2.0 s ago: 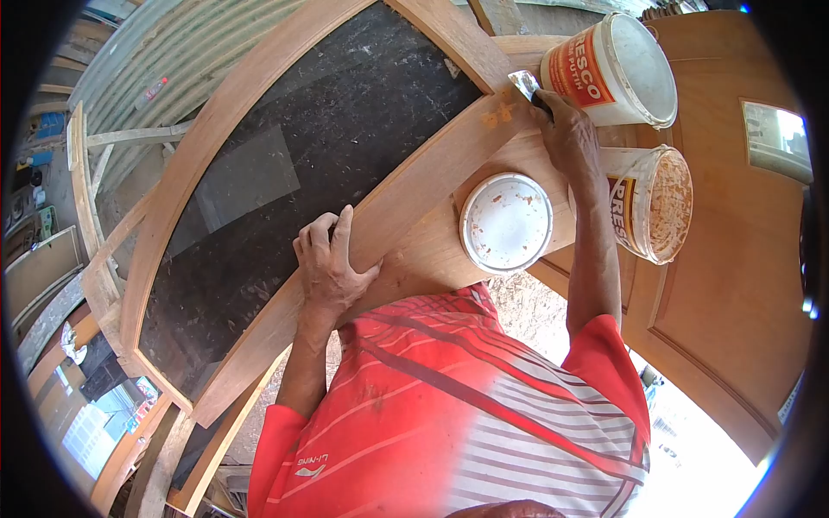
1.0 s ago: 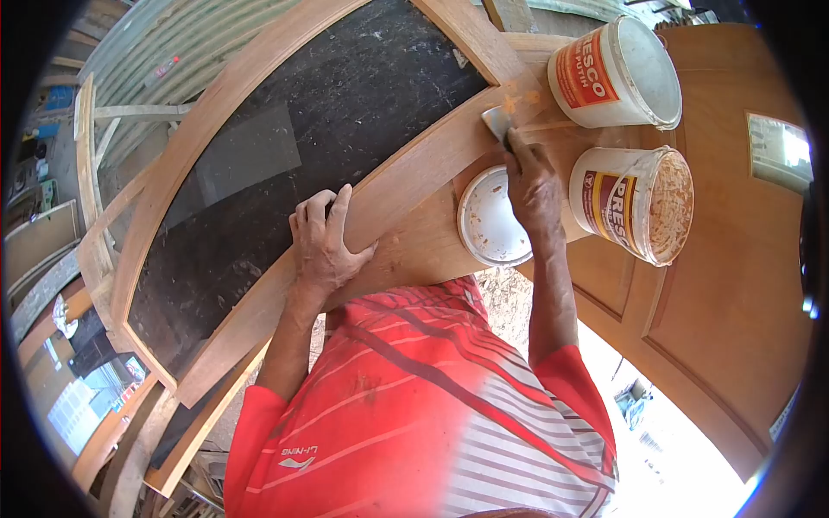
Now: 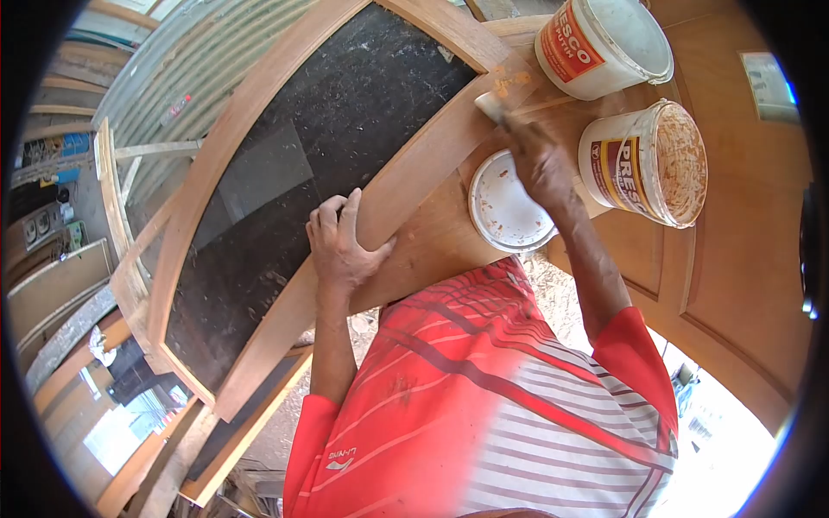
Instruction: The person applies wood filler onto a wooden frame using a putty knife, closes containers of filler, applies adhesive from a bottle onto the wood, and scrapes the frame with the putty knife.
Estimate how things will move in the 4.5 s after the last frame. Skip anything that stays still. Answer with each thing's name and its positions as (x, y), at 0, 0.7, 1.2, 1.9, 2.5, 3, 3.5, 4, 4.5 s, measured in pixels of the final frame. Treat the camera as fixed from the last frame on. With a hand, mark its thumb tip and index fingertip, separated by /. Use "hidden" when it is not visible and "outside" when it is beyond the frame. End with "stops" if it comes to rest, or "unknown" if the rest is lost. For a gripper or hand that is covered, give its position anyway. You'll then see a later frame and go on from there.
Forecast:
putty knife: (499, 117) (509, 103) (535, 89) (469, 133) (516, 97) (508, 104) (507, 106) (501, 101) (529, 96)
wooden frame with dark glass panel: (291, 188) (287, 179) (314, 177) (295, 192) (280, 201) (290, 197) (286, 194) (285, 196) (295, 185)
right hand: (510, 138)/(504, 116) (519, 130)/(514, 102) (538, 117)/(535, 94) (483, 156)/(475, 130) (528, 112)/(523, 89) (521, 129)/(511, 105) (519, 128)/(512, 106) (514, 123)/(506, 103) (542, 116)/(541, 100)

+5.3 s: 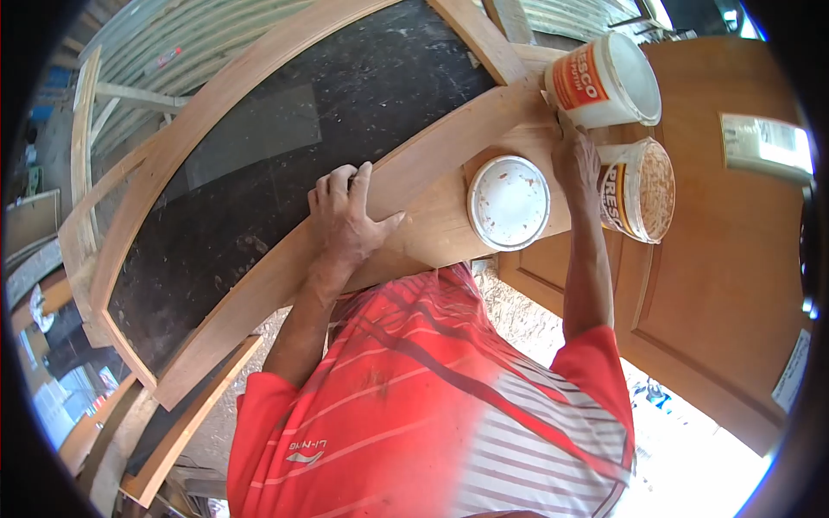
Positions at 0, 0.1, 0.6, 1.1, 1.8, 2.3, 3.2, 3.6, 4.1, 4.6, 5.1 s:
putty knife: (552, 105) (541, 112) (520, 115) (524, 116) (525, 109) (504, 135) (526, 112) (539, 95) (537, 89) (480, 149) (474, 145)
wooden frame with dark glass panel: (282, 153) (287, 154) (291, 150) (300, 146) (293, 147) (286, 151) (303, 146) (286, 152) (282, 154) (293, 136) (284, 143)
left hand: (395, 213)/(369, 164) (392, 216)/(368, 166) (394, 215)/(369, 164) (396, 210)/(373, 162) (398, 212)/(373, 165) (396, 216)/(372, 164) (417, 199)/(399, 148) (414, 200)/(397, 147) (414, 200)/(395, 149) (422, 196)/(389, 151) (417, 201)/(390, 153)
right hand: (564, 128)/(560, 108) (544, 129)/(540, 111) (530, 131)/(528, 124) (536, 131)/(534, 133) (532, 116)/(538, 126) (510, 156)/(503, 153) (532, 137)/(531, 124) (542, 115)/(543, 105) (538, 105)/(538, 95) (498, 173)/(489, 153) (485, 171)/(479, 144)

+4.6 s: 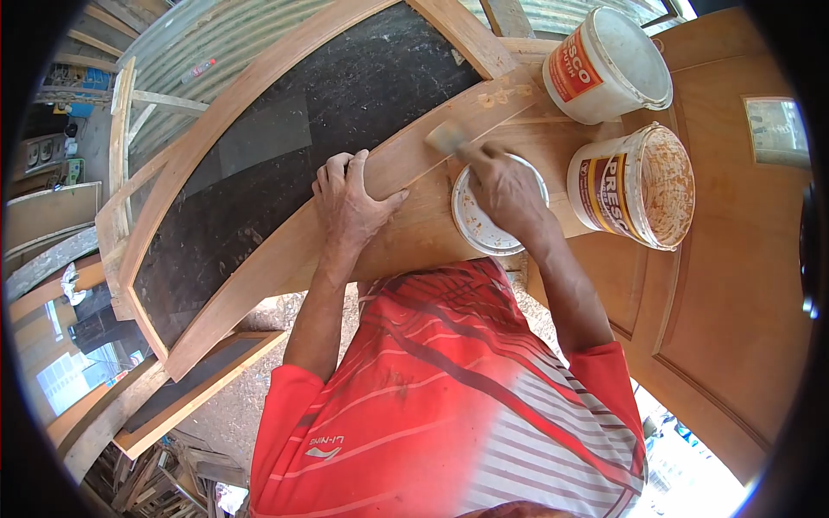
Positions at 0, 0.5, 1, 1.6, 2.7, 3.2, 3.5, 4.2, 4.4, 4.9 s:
putty knife: (453, 144) (448, 140) (513, 146) (452, 146) (312, 254) (340, 231) (369, 200) (374, 206) (358, 200) (432, 231)
wooden frame with dark glass panel: (285, 140) (276, 146) (262, 177) (257, 177) (208, 228) (231, 184) (241, 165) (221, 186) (218, 190) (226, 195)
left hand: (401, 195)/(365, 150) (397, 200)/(367, 153) (396, 201)/(367, 158) (388, 202)/(361, 168) (195, 342)/(201, 337) (175, 316)/(183, 303) (208, 282)/(176, 279) (349, 217)/(317, 175) (345, 220)/(318, 176) (332, 247)/(309, 202)
right hand: (474, 169)/(465, 148) (462, 167)/(453, 139) (516, 147)/(526, 126) (461, 169)/(455, 138) (317, 284)/(315, 251) (346, 273)/(345, 231) (378, 243)/(378, 199) (372, 238)/(380, 203) (364, 233)/(376, 199) (422, 263)/(440, 239)

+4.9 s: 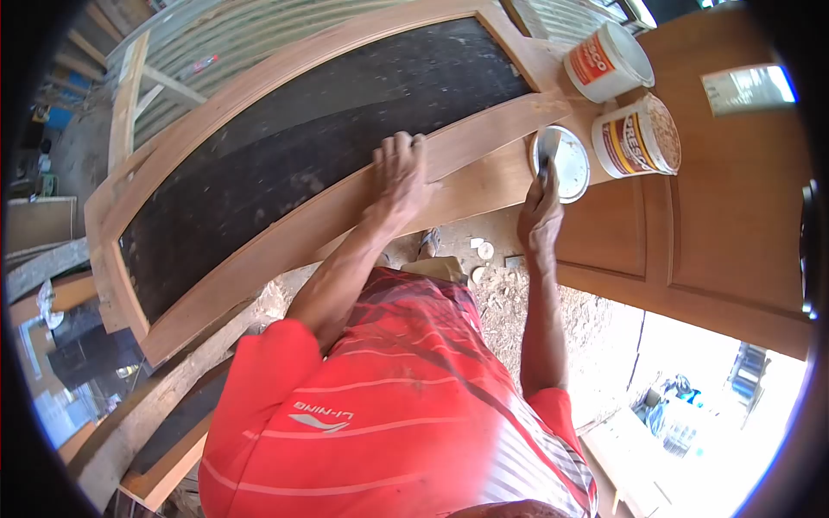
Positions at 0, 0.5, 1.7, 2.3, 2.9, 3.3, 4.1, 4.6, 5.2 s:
putty knife: (547, 152) (515, 167) (549, 157) (519, 167) (525, 165) (551, 128) (533, 162) (537, 156) (554, 141)
wooden frame with dark glass panel: (317, 132) (394, 110) (326, 154) (331, 145) (375, 139) (356, 143) (374, 129) (354, 137) (380, 116)
left hand: (438, 185)/(422, 138) (424, 217)/(413, 161) (468, 219)/(432, 171) (512, 213)/(484, 168) (515, 207)/(495, 171) (494, 201)/(461, 165) (467, 204)/(437, 156) (443, 214)/(423, 163) (463, 197)/(438, 151)
right hand: (538, 179)/(553, 157) (518, 210)/(528, 173) (544, 198)/(553, 162) (547, 202)/(530, 169) (548, 200)/(532, 173) (573, 174)/(562, 134) (538, 199)/(546, 170) (544, 190)/(547, 164) (566, 176)/(568, 148)

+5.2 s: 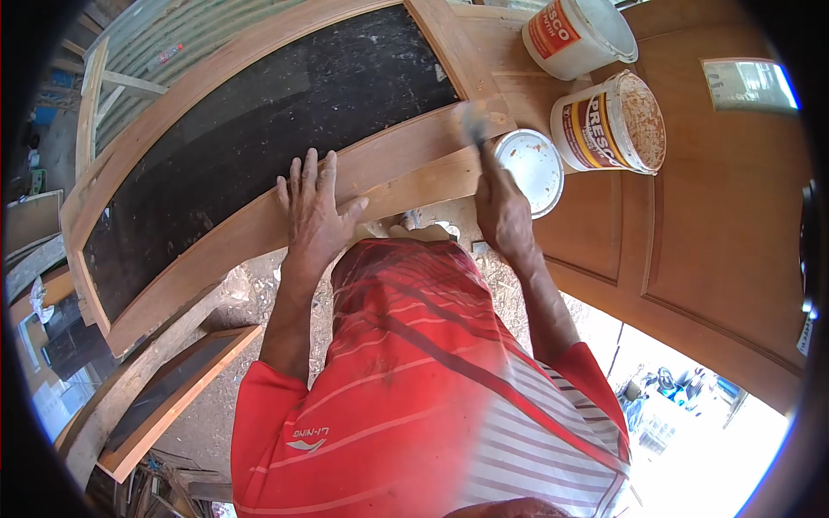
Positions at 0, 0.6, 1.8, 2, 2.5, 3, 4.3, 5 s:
putty knife: (475, 131) (523, 135) (514, 140) (520, 131) (513, 129) (484, 131) (489, 134) (473, 128)
wooden frame with dark glass panel: (259, 123) (302, 103) (291, 101) (285, 106) (293, 103) (288, 104) (293, 104) (294, 98)
left hand: (360, 202)/(328, 152) (411, 168)/(378, 129) (408, 170)/(391, 124) stops
right hand: (490, 175)/(495, 139) (537, 157)/(525, 162) (529, 157)/(520, 176) (534, 153)/(525, 164) (530, 152)/(526, 140) (509, 157)/(503, 138) (517, 152)/(506, 134) (490, 158)/(487, 132)

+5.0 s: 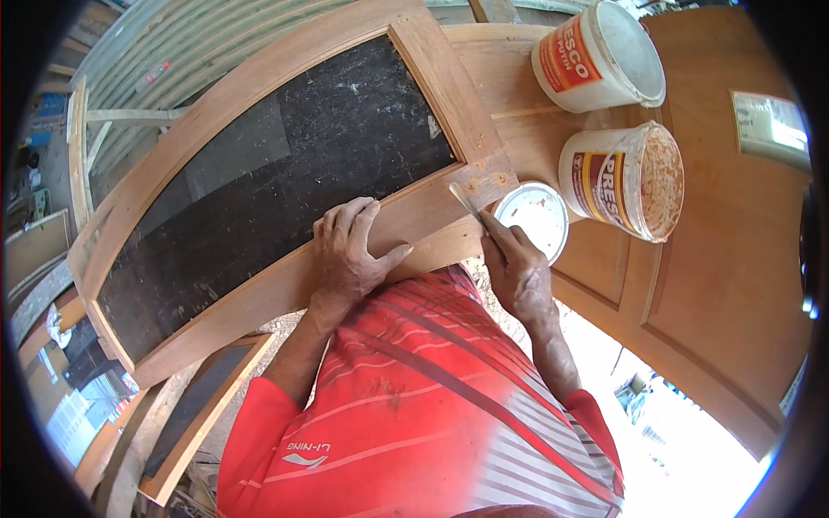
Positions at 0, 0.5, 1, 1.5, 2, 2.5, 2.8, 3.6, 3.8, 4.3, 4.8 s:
putty knife: (469, 207) (461, 209) (469, 219) (457, 211) (459, 204) (490, 204) (470, 206) (506, 198) (507, 194) (513, 191) (526, 193)
left hand: (401, 247)/(379, 204) (399, 250)/(377, 205) (388, 248)/(377, 205) (389, 258)/(379, 210) stops
right hand: (486, 242)/(484, 213) (469, 245)/(475, 221) (463, 252)/(469, 226) (456, 235)/(456, 227) (453, 222)/(448, 230) (485, 236)/(492, 213) (478, 236)/(476, 202) (506, 222)/(512, 201) (512, 221)/(512, 201) (500, 215)/(504, 210) (527, 207)/(534, 211)

